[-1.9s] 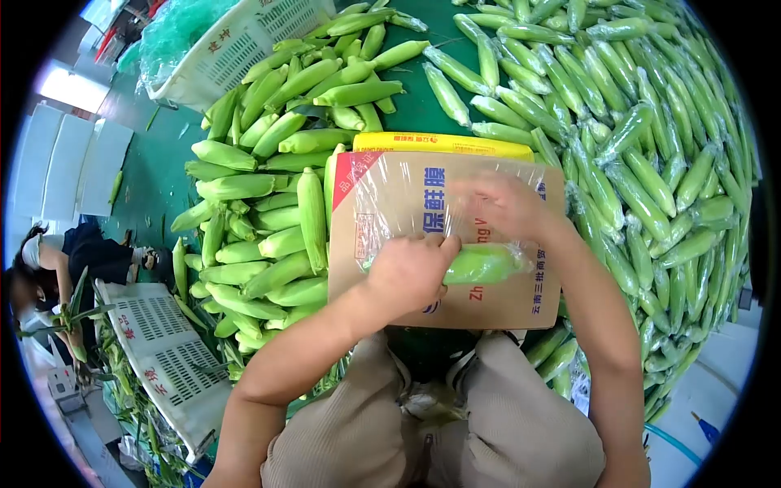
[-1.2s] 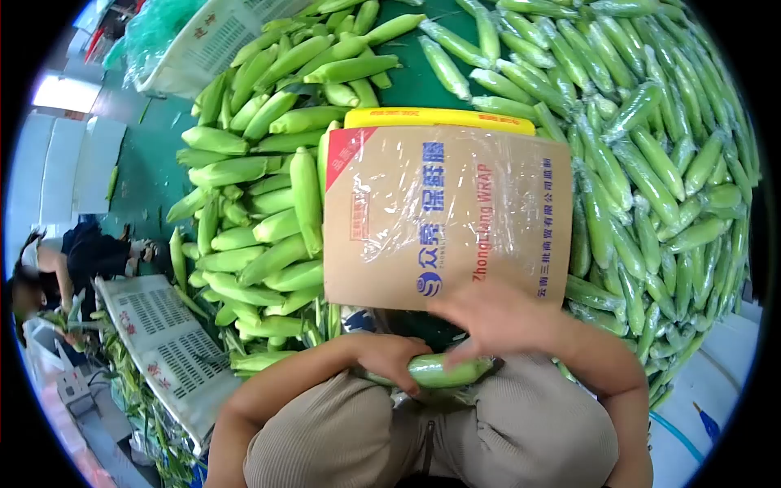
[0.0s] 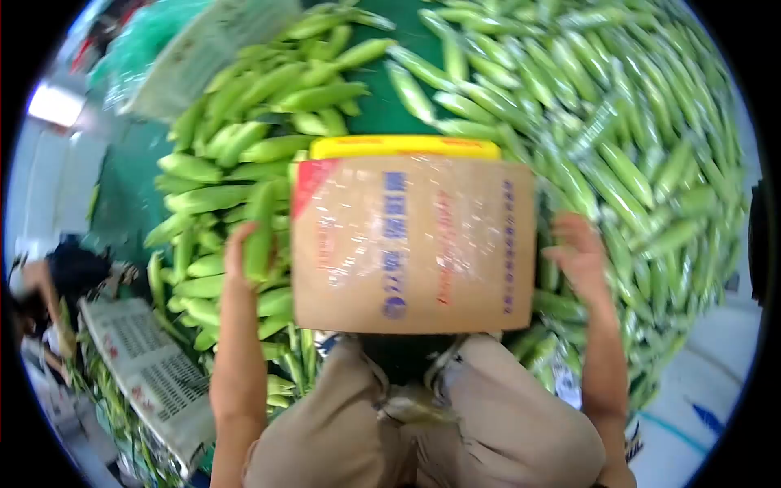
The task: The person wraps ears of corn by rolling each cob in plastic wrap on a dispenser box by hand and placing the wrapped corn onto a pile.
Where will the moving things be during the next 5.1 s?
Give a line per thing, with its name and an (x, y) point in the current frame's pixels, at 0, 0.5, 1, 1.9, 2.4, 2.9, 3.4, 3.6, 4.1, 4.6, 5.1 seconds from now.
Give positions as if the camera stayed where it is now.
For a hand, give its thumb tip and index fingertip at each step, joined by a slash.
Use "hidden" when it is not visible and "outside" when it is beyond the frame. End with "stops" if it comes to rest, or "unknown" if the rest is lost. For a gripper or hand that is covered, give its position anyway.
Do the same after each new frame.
green ear of corn: (259, 234) (425, 233) (402, 215) (399, 186) (421, 262) (403, 381) (382, 330) (370, 319) hidden hidden hidden
clear plastic wrap sheet: (409, 220) (430, 215) (395, 222) (402, 172) (392, 207) (390, 214) (407, 219) stops
left hand: (262, 229)/(272, 220) (414, 248)/(440, 208) (342, 272)/(332, 230) (399, 185)/(394, 141) (411, 280)/(413, 255) (396, 402)/(403, 390) (341, 326)/(338, 299) (358, 299)/(359, 259) (305, 327)/(281, 306) (263, 299)/(252, 270) (244, 312)/(229, 294)
right hand: (549, 252)/(554, 225) (520, 251)/(522, 242) (434, 243)/(443, 199) (426, 215)/(427, 160) (431, 210)/(416, 172) (413, 261)/(395, 215) (419, 372)/(413, 306) (388, 379)/(367, 325) (688, 188)/(682, 181) (550, 235)/(546, 222) (516, 276)/(509, 241)

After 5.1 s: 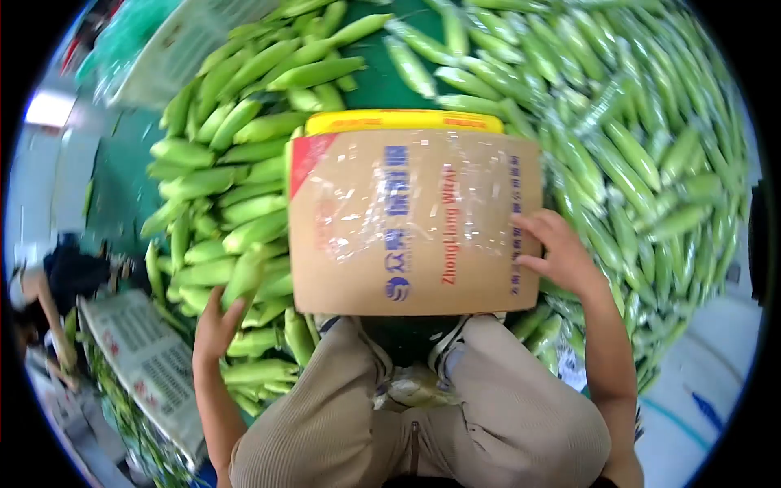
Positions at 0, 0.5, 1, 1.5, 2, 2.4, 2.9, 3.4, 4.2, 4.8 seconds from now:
green ear of corn: (244, 281) (421, 198) (405, 185) (405, 249) (423, 151) (433, 257) (405, 369) (369, 291) hidden hidden
green ear of corn: (256, 231) (256, 231) (256, 231) (256, 231) (256, 231) (256, 231) hidden hidden (254, 229) (426, 223)
clear plastic wrap sheet: (412, 201) (429, 183) (396, 189) (393, 187) (413, 143) (405, 188) (409, 212) (416, 202) stops
left hand: (242, 299)/(225, 280) (427, 218)/(438, 173) (348, 248)/(330, 228) (375, 285)/(368, 255) (416, 171)/(411, 130) (418, 252)/(429, 225) (394, 384)/(415, 357) (345, 260)/(343, 229) (251, 243)/(248, 222) (385, 228)/(401, 191)
right hand: (524, 256)/(518, 219) (526, 232)/(523, 221) (443, 219)/(444, 173) (436, 279)/(427, 226) (445, 181)/(443, 124) (439, 239)/(436, 223) (418, 239)/(404, 183) (423, 355)/(402, 302) (584, 213)/(589, 181) (494, 225)/(484, 216)

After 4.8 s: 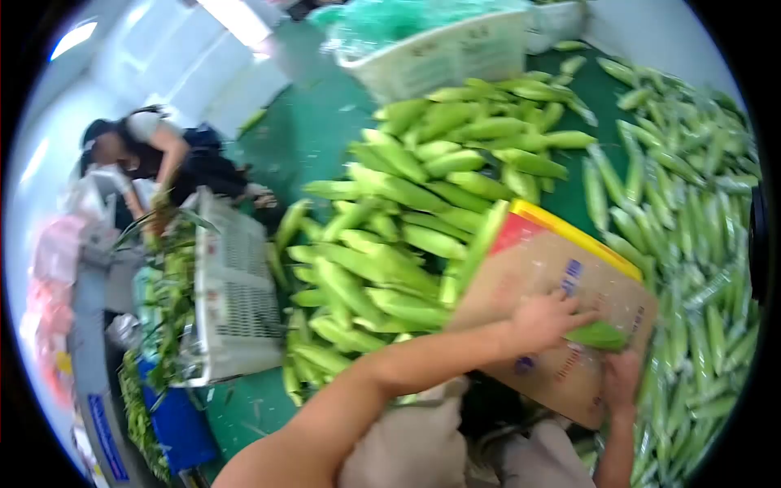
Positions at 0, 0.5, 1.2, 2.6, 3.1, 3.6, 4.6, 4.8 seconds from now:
green ear of corn: (574, 328) (571, 315) (551, 341) (493, 439) (515, 356) (687, 429) hidden hidden
green ear of corn: (407, 368) (407, 368) hidden hidden hidden hidden (375, 386) (338, 378)
left hand: (551, 317)/(574, 297) (569, 331)/(599, 306) (520, 329)/(530, 324) (474, 444)/(494, 431) (503, 311)/(512, 293) (448, 346)/(444, 322) (387, 387)/(404, 379) (359, 386)/(362, 368)
right hand: (608, 353)/(605, 343) (599, 335)/(616, 313) (554, 372)/(570, 333) (558, 319)/(565, 284) (521, 408)/(538, 366) (648, 461)/(662, 442) (538, 477)/(545, 449) (529, 487)/(542, 450)

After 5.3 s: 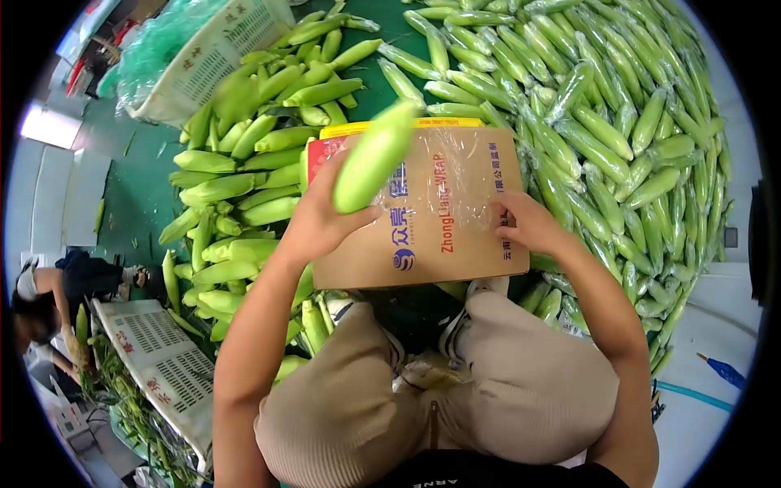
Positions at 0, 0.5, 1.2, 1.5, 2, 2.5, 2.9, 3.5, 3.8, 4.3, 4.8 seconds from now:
green ear of corn: (375, 159) (409, 174) (405, 200) (403, 197) (422, 186) (437, 292) (401, 287) (634, 179) hidden hidden hidden
green ear of corn: (271, 211) (271, 211) (271, 211) (271, 211) (271, 211) (271, 211) (271, 211) (271, 211) (273, 210) (206, 214) (399, 145)
clear plastic wrap sheet: (421, 189) (415, 172) (405, 183) (411, 168) (414, 167) (410, 183) (416, 189) stops
left hand: (373, 212)/(352, 158) (399, 189)/(420, 155) (333, 209)/(330, 199) (395, 198)/(379, 172) (390, 185)/(406, 153) (409, 300)/(419, 275) (372, 293)/(382, 264) (335, 204)/(331, 189) (265, 226)/(263, 203) (219, 219)/(199, 214) (374, 178)/(363, 144)
right hand: (498, 231)/(492, 206) (474, 175)/(476, 162) (444, 221)/(427, 183) (422, 219)/(414, 174) (409, 188)/(401, 165) (387, 205)/(374, 166) (432, 322)/(415, 278) (631, 209)/(614, 197) (639, 148)/(641, 137) (525, 181)/(523, 171) (492, 226)/(481, 196)

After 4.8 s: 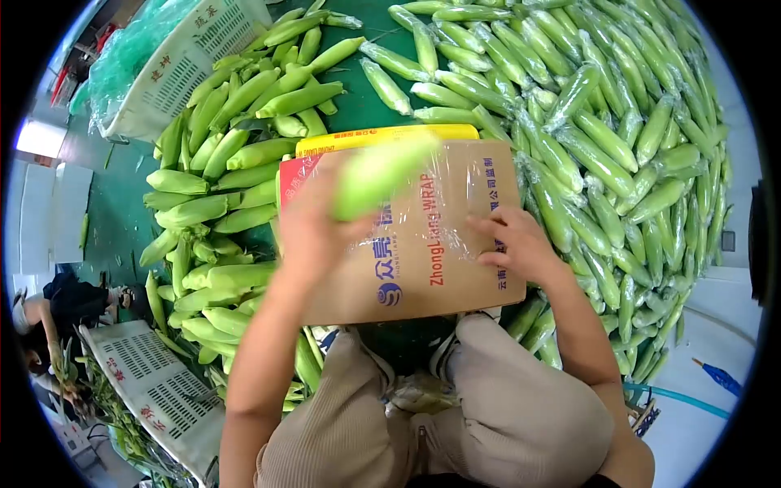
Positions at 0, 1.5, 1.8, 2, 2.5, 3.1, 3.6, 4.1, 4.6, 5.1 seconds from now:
green ear of corn: (381, 173) (391, 249) (390, 214) (383, 159) (405, 260) (417, 364) (394, 356) hidden hidden hidden
green ear of corn: hidden hidden hidden hidden hidden hidden hidden hidden (294, 372) (298, 457)
clear plastic wrap sheet: (403, 213) (396, 203) (396, 173) (390, 143) (374, 188) (398, 208) stops
left hand: (351, 214)/(336, 175) (325, 270)/(320, 247) (370, 228)/(347, 188) (382, 148)/(373, 124) (409, 268)/(407, 243) (395, 393)/(409, 352) (266, 275)/(281, 270) (337, 263)/(329, 241) (321, 371)/(300, 370) (293, 451)/(301, 441)
right hand: (486, 256)/(475, 223) (438, 267)/(431, 223) (433, 223)/(427, 173) (428, 179)/(422, 131) (431, 231)/(405, 198) (403, 342)/(386, 287) (418, 364)/(398, 332) (586, 312)/(573, 299) (579, 185)/(571, 165) (437, 337)/(429, 319)

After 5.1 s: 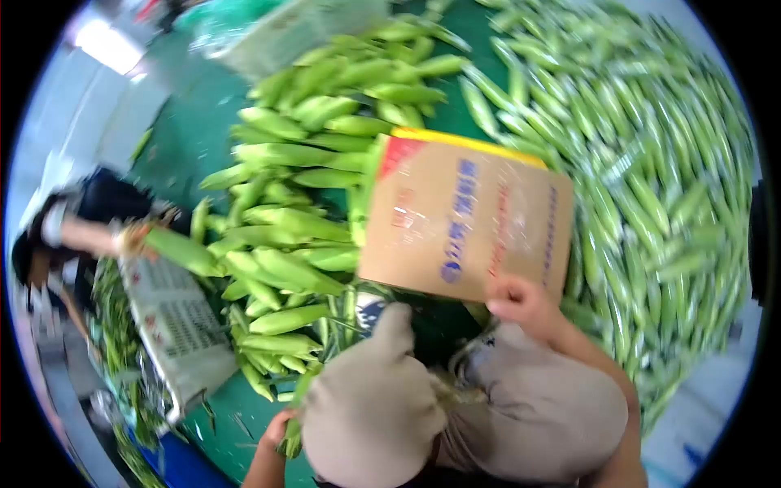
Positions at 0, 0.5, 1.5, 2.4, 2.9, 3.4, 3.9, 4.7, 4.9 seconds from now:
green ear of corn: (300, 409) (488, 196) (475, 210) (472, 199) (483, 256) (436, 322) (472, 248) hidden hidden
green ear of corn: hidden hidden hidden hidden hidden hidden hidden (302, 275) (298, 220)
clear plastic wrap sheet: (470, 213) (478, 196) (465, 196) (481, 179) (467, 194) (471, 205) stops
left hand: (290, 406)/(301, 400) (475, 210)/(496, 177) (393, 205)/(401, 195) (466, 207)/(482, 184) (463, 277)/(460, 255) (406, 330)/(437, 300) (417, 196)/(420, 198) (289, 282)/(299, 264) (297, 258)/(288, 221)
right hand: (491, 308)/(486, 293) (534, 248)/(527, 233) (504, 236)/(512, 204) (478, 216)/(483, 192) (472, 205)/(470, 162) (462, 359)/(450, 321) (481, 284)/(496, 236) (563, 250)/(562, 216) (543, 255)/(535, 227)

